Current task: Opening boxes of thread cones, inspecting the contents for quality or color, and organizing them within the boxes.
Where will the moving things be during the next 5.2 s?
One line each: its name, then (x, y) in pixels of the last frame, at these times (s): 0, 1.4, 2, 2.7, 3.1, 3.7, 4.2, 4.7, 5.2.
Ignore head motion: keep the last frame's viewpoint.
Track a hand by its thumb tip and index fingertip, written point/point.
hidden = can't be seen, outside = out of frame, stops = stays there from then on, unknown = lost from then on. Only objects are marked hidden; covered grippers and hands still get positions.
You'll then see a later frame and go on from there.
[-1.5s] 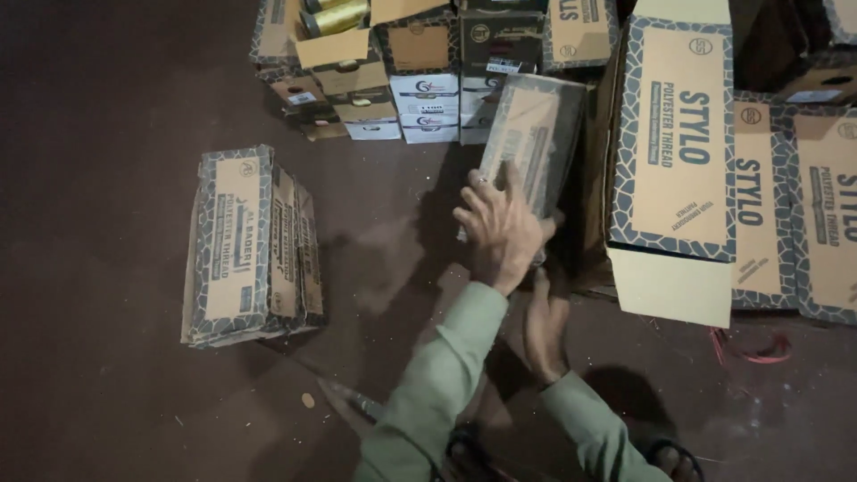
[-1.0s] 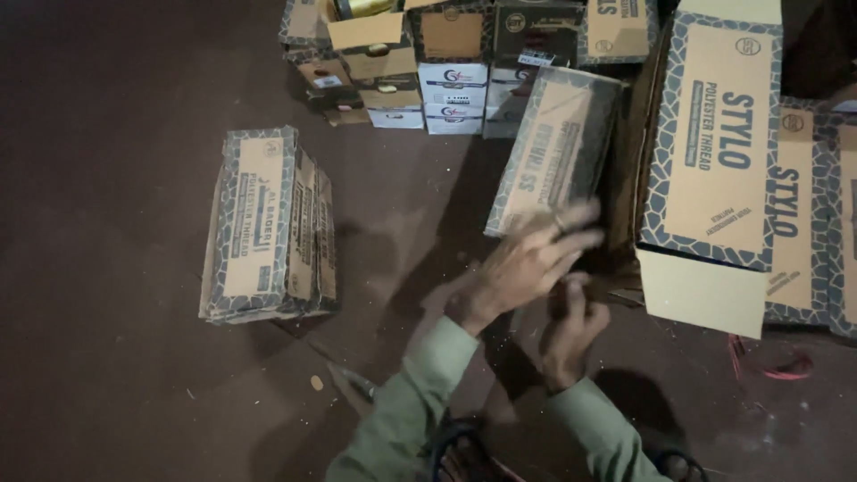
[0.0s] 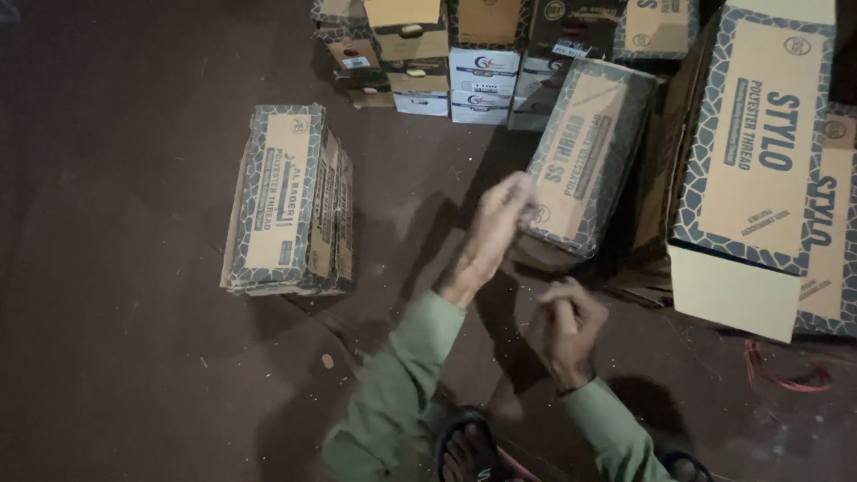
Al Bader thread box: (279, 197) (281, 190) (424, 195) (419, 209) (408, 209) (422, 202) (430, 198) stops
left hand: (531, 180)/(537, 198) (317, 225)/(233, 201) (423, 257)/(397, 220) (417, 238)/(416, 224) (427, 223)/(405, 194) (453, 226)/(443, 192) (469, 273)/(487, 261) (437, 268)/(426, 244) (438, 270)/(427, 255)
right hand: (552, 292)/(538, 301) (470, 268)/(476, 268) (422, 216)/(437, 239) (427, 243)/(452, 210) (442, 244)/(458, 243) (474, 224)/(477, 223) (472, 233)/(496, 223) (482, 236)/(492, 219) (485, 234)/(503, 224)

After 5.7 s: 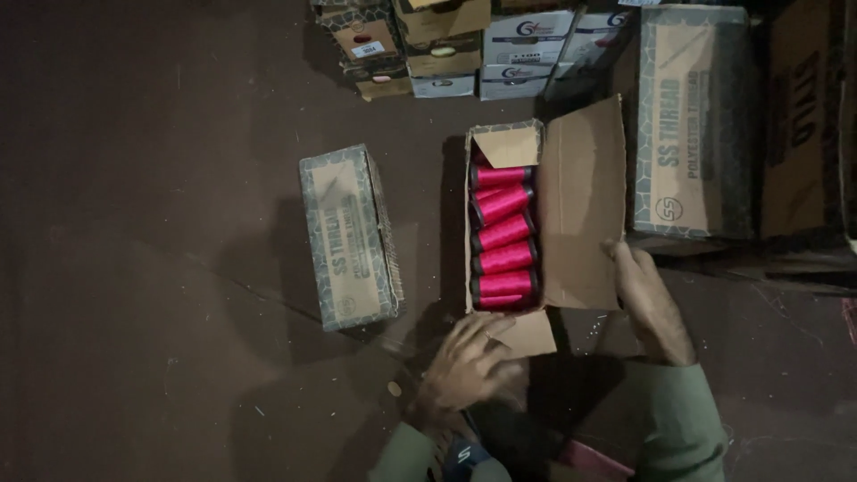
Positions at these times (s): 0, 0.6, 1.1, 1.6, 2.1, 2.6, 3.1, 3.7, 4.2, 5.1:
pink thread cone: (502, 204) (502, 204) (502, 204) (502, 204) (502, 204) (502, 204) (502, 204) (509, 203) (510, 215) (506, 232)
left hand: (519, 366)/(514, 352) (496, 155)/(507, 127) (520, 124)/(513, 111) (525, 136)/(527, 116) (520, 131)/(518, 125) (514, 154)/(525, 121) (504, 162)/(509, 134) (516, 191)/(520, 169) (515, 264)/(521, 180) (536, 212)/(505, 194)
right hand: (609, 241)/(610, 245) (610, 237)/(613, 266) (630, 249)/(649, 253) (603, 247)/(601, 222) (585, 257)/(577, 232) (583, 261)/(576, 232) (579, 257)/(570, 232) (590, 270)/(620, 236) (608, 276)/(628, 250) (507, 282)/(492, 263)

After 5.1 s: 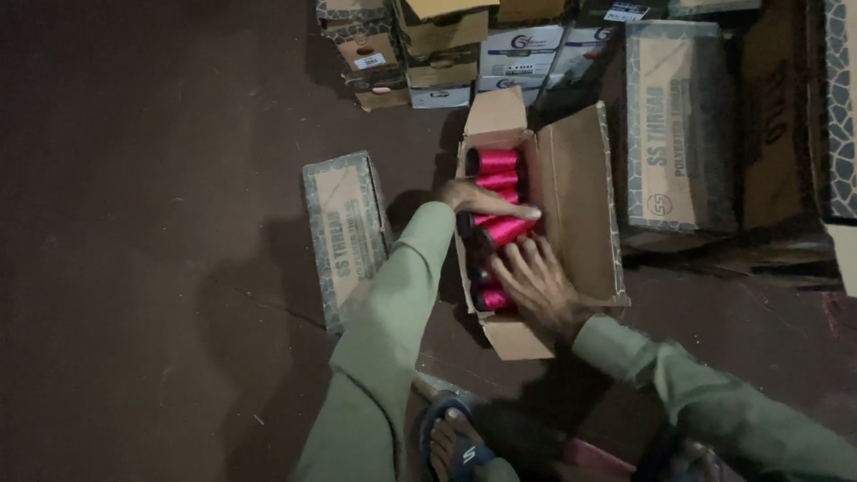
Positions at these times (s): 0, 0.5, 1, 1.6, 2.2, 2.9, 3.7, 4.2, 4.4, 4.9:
pink thread cone: (495, 161) (495, 161) (495, 161) (495, 161) (484, 159) (489, 147) (489, 137) (481, 157) stops
pink thread cone: (505, 230) (478, 212) (396, 224) (408, 249) (401, 261) stops
pink thread cone: hidden (484, 281) (423, 277) hidden hidden (427, 261) stops
left hand: (533, 210)/(501, 197) (494, 187)/(494, 197) (419, 224)/(417, 237) (449, 272)/(442, 238) (477, 274)/(463, 242) (481, 250)/(488, 228) (487, 201)/(488, 194) (497, 208)/(494, 193) (495, 212)/(488, 200) (487, 210)/(492, 202)
right hand: (506, 280)/(492, 261) (499, 261)/(483, 233) (434, 252)/(414, 235) (452, 244)/(446, 220) (493, 163)/(477, 144) (486, 159)/(497, 136) (486, 153)/(501, 128) (489, 157)/(485, 145) (492, 157)/(498, 158) (492, 151)/(496, 159)

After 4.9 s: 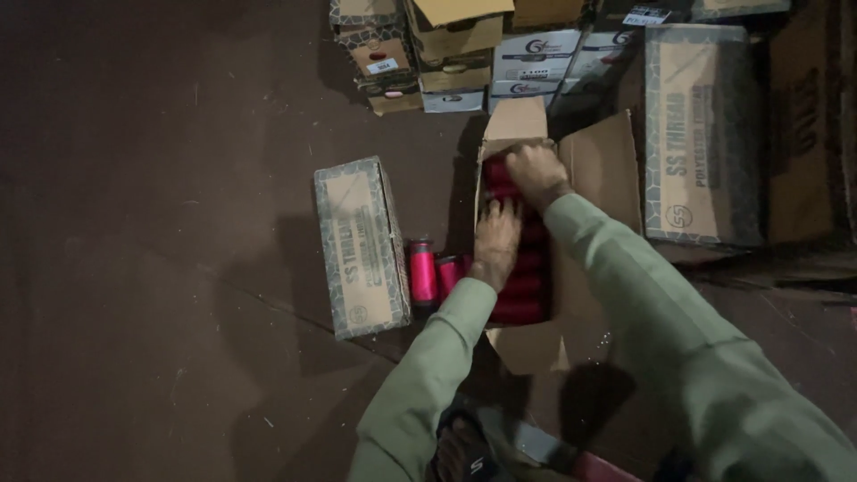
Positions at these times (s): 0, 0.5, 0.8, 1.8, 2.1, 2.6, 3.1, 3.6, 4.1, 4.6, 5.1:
left hand: (509, 221)/(515, 213) (508, 214)/(507, 210) (504, 206)/(507, 211) (484, 268)/(473, 249) (484, 267)/(474, 248) (485, 269)/(475, 249) (486, 269)/(475, 250) stops
right hand: (516, 159)/(519, 167) (522, 169)/(520, 168) (540, 171)/(535, 176) (514, 236)/(504, 229) (519, 226)/(517, 220) (520, 235)/(517, 222) (528, 236)/(524, 233) (526, 232)/(524, 233) (524, 252)/(524, 250) (522, 265)/(518, 211) (518, 258)/(504, 247)

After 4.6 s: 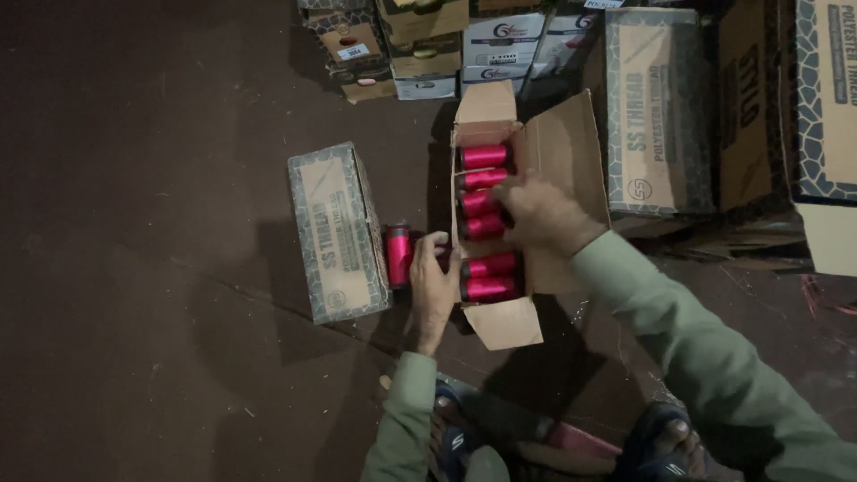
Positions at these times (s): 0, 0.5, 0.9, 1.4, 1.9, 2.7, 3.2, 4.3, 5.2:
left hand: (458, 253)/(446, 235) (457, 252)/(443, 235) (456, 252)/(443, 237) (457, 254)/(444, 237) (457, 261)/(450, 239) (456, 259)/(448, 241) (457, 258)/(447, 241) (419, 227)/(421, 221) (499, 262)/(496, 236)
right hand: (494, 245)/(489, 194) (492, 241)/(478, 231) (509, 258)/(506, 263) (500, 245)/(505, 248) (502, 279)/(499, 282) (509, 285)/(504, 281) (512, 288)/(494, 248) (485, 251)/(475, 245) (494, 227)/(500, 203)

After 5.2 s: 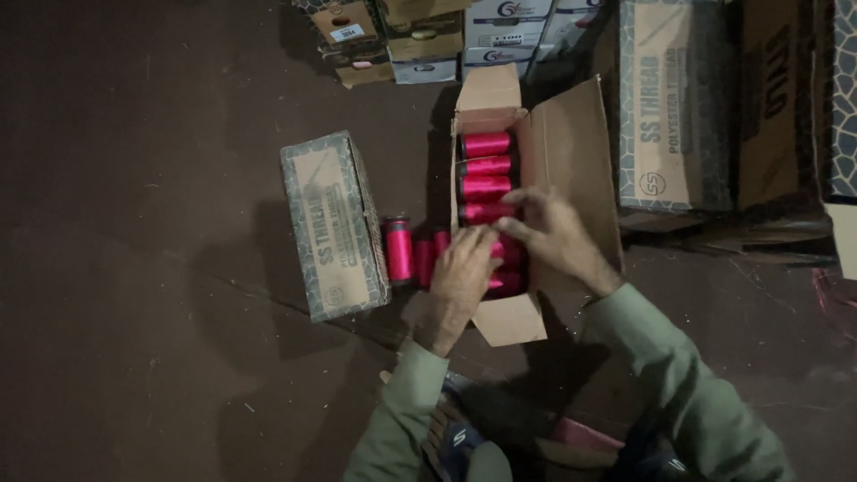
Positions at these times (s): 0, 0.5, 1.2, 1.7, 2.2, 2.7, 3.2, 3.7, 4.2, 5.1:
pink thread cone: (398, 249) (398, 249) (399, 248) (478, 232) (507, 240) (488, 256) (491, 251) stops
pink thread cone: (423, 262) (423, 262) (423, 262) (423, 262) (423, 262) (423, 262) (423, 252) (451, 206) (540, 199) (547, 210)
left hand: (501, 261)/(497, 235) (497, 295)/(508, 270) (406, 230)/(399, 216) (493, 239)/(475, 199) (492, 265)/(501, 220) (414, 244)/(411, 224) (445, 242)/(447, 224) (421, 211)/(409, 211) (467, 215)/(467, 202) (511, 264)/(511, 252)
right hand: (496, 227)/(503, 202) (546, 197)/(549, 181) (517, 279)/(480, 256) (479, 254)/(471, 210) (496, 251)/(497, 223) (497, 266)/(490, 248) (507, 249)/(502, 231) (478, 266)/(475, 238) (543, 200)/(545, 169) (570, 192)/(524, 157)

